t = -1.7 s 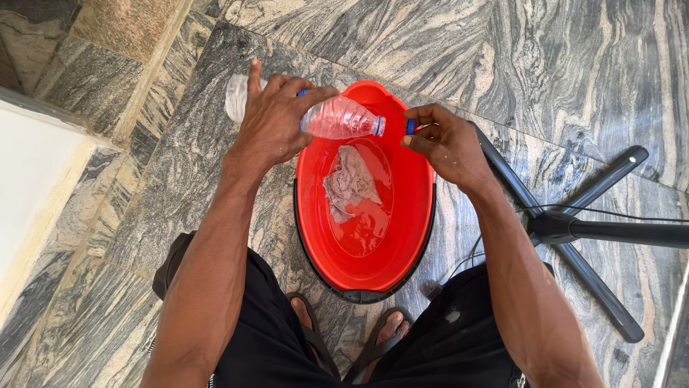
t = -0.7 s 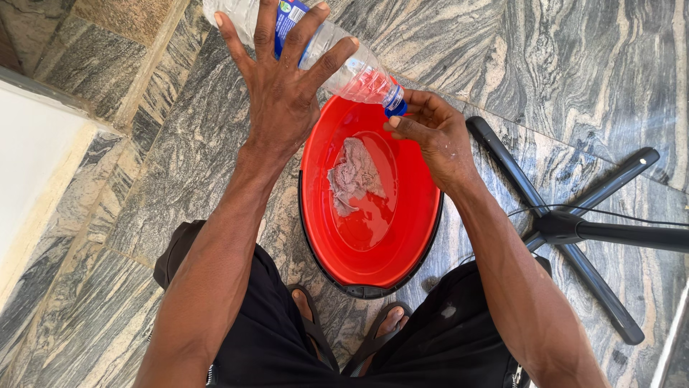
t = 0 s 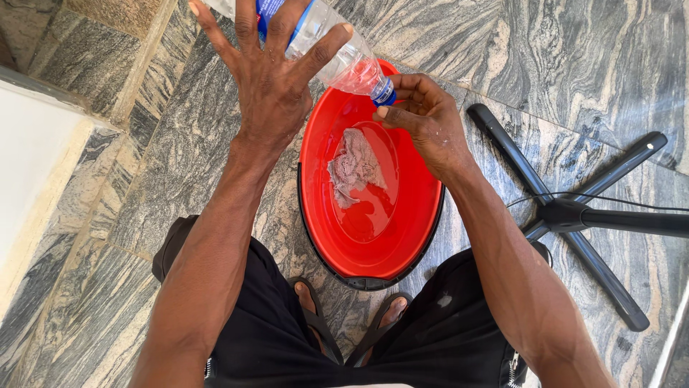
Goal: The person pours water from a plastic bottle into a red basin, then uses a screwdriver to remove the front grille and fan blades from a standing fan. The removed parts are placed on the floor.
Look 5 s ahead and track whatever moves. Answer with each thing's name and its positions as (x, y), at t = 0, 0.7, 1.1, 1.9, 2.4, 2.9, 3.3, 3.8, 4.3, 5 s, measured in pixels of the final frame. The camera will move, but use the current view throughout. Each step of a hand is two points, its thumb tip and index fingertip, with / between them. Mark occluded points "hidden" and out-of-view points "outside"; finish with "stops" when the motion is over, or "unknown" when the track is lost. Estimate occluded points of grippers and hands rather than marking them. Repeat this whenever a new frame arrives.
clear plastic bottle with blue label: (301, 27) (316, 28) (332, 25) (345, 22) outside outside outside outside (323, 28) (312, 28)
blue bottle cap: (384, 98) (380, 98) (384, 95) (375, 103) (377, 107) (379, 110) (382, 107) (385, 104) (395, 99) (416, 109)
left hand: (281, 41)/(351, 40) (327, 57)/(342, 29) (309, 61)/(343, 25) (352, 57)/outside (367, 59)/outside (366, 65)/outside (353, 53)/outside (349, 45)/outside (339, 37)/(315, 26) (337, 43)/(286, 25)
right hand: (380, 112)/(386, 87) (377, 112)/(376, 82) (382, 108)/(386, 79) (376, 116)/(379, 89) (378, 117)/(380, 91) (380, 121)/(382, 101) (377, 124)/(385, 103) (380, 121)/(392, 100) (388, 116)/(399, 88) (404, 117)/(425, 105)

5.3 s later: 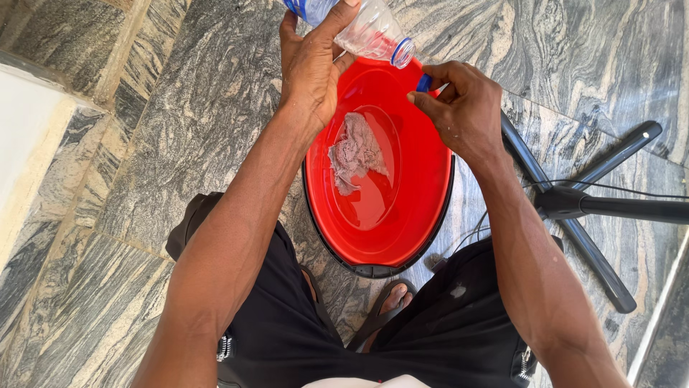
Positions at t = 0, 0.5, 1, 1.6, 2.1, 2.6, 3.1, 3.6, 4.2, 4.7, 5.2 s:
clear plastic bottle with blue label: (350, 19) (363, 26) (375, 36) (373, 25) (365, 27) (355, 19) (356, 18) (326, 10) (336, 28) (351, 30) (379, 20)
blue bottle cap: (424, 83) (420, 81) (404, 94) hidden hidden (366, 157) (425, 87) (427, 79) (414, 84) (418, 92) (428, 83)
left hand: (352, 20)/(296, 5) (346, 19)/(302, 3) (360, 25)/(316, 3) (363, 12)/(325, 2) (359, 12)/(315, 11) (351, 12)/outside (370, 25)/outside (353, 16)/(304, 2) (372, 50)/(309, 24) (394, 69)/(331, 6) (396, 70)/outside
right hand: (412, 96)/(426, 76) (408, 94)/(419, 70) (398, 110)/(404, 88) (340, 191)/(344, 186) (354, 177)/(356, 176) (373, 173)/(368, 156) (413, 101)/(432, 78) (411, 85)/(437, 67) (400, 99)/(423, 80) (433, 84)/(421, 88) (445, 71)/(431, 87)

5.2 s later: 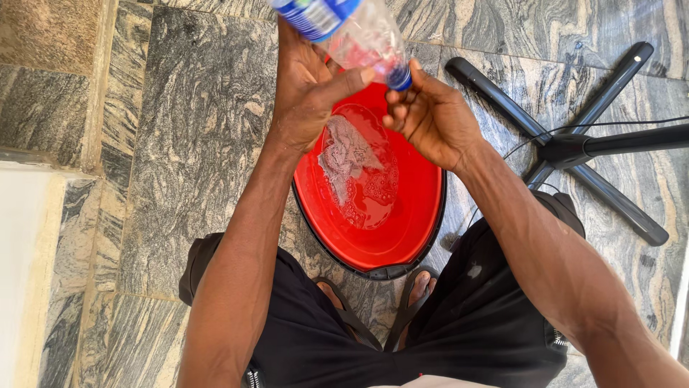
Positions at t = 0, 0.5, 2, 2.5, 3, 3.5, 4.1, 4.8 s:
clear plastic bottle with blue label: (336, 24) (341, 28) (675, 306) hidden hidden hidden hidden hidden
blue bottle cap: (399, 79) (445, 58) outside hidden hidden hidden hidden hidden
grey cloth rag: (346, 154) (346, 154) (346, 154) (346, 154) (350, 165) (351, 177) (362, 200) (362, 190)
left hand: (364, 74)/outside (311, 32)/outside (397, 119)/(387, 86) (361, 105)/(348, 63) (368, 96)/(357, 46) (372, 100)/(360, 50) (376, 97)/(362, 47) (378, 99)/(364, 43)
right hand: (415, 63)/(403, 81) (464, 44)/(451, 65) outside (436, 120)/(433, 91) (363, 154)/(369, 136) (354, 140)/(362, 123) (355, 189)/(355, 179) (336, 152)/(342, 129)

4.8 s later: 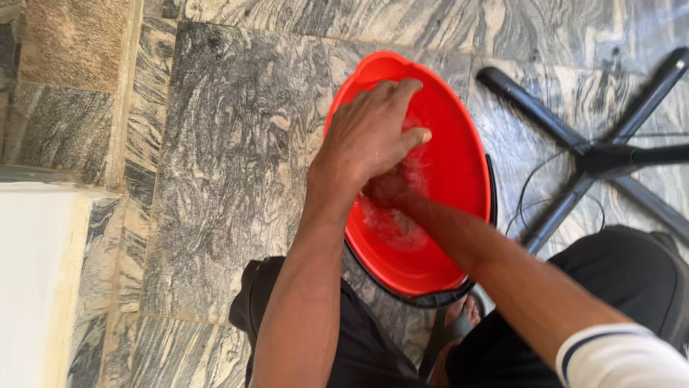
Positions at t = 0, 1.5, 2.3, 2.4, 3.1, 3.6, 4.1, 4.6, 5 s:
grey cloth rag: (385, 210) hidden hidden hidden (428, 205) stops
left hand: (426, 134)/(410, 70) (433, 135)/(420, 78) (436, 141)/(414, 92) (433, 134)/(412, 105) outside/(460, 237) outside/(614, 314) unknown
right hand: (358, 169)/(364, 145) (359, 161)/(366, 150) (394, 166)/(397, 163) (400, 164)/(408, 163) outside outside outside outside outside

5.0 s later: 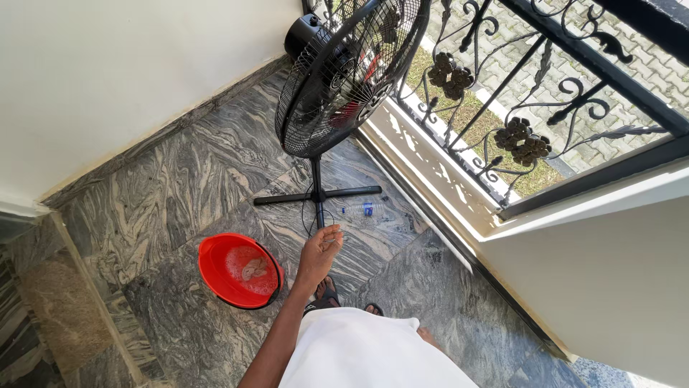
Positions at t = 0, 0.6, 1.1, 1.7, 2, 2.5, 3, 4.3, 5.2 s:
black standing fan: (339, 88) (339, 88) (339, 88) (339, 88) (339, 88) (339, 88) (339, 88) (350, 100) (325, 115)
black and yellow screwdriver: hidden hidden (412, 335) (442, 233) (464, 197) (463, 173) (446, 158) (436, 87) (454, 51)
left hand: (342, 240)/(338, 226) (322, 218)/(322, 206) (319, 215)/(320, 203) (332, 201)/(331, 192) (355, 185)/(350, 175) (372, 180)/(367, 170) (423, 179)/(420, 168) (311, 172)/(306, 168) (286, 192)/(287, 189)
right hand: (406, 334)/(410, 332) (391, 332)/(397, 329) (424, 341)/(419, 335) (463, 218)/(458, 225) (483, 168)/(468, 174) (469, 143)/(453, 151) (458, 135)/(449, 136) (423, 82)/(419, 81) (439, 74)/(447, 39)

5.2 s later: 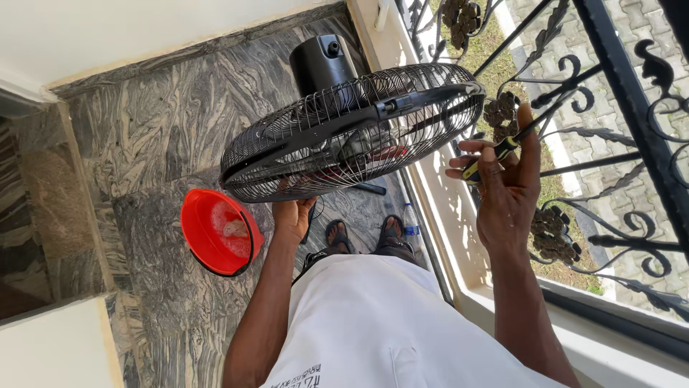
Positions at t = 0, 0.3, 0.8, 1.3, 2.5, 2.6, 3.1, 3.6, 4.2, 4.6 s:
black standing fan: (353, 129) (349, 157) (386, 190) (409, 190) (428, 185) (427, 186) (426, 186) (413, 186) stops
black and yellow screwdriver: (515, 140) (513, 149) (568, 161) (569, 163) (558, 157) (561, 159) (559, 159) (565, 168) (567, 155) (570, 156)
left hand: (293, 183)/(295, 179) (234, 216)/(219, 210) (447, 205)/(412, 166) (462, 214)/(443, 181) (479, 201)/(465, 173) (477, 201)/(463, 173) (459, 199)/(457, 180) (447, 192)/(446, 180) (455, 195)/(450, 179) (467, 200)/(454, 176)
right hand: (487, 159)/(513, 121) (510, 162)/(524, 141) (596, 163)/(602, 144) (612, 151)/(601, 140) (621, 132)/(584, 138) (614, 141)/(592, 137) (604, 140)/(587, 143) (596, 176)/(593, 157) (604, 157)/(611, 129) (613, 152)/(616, 123)

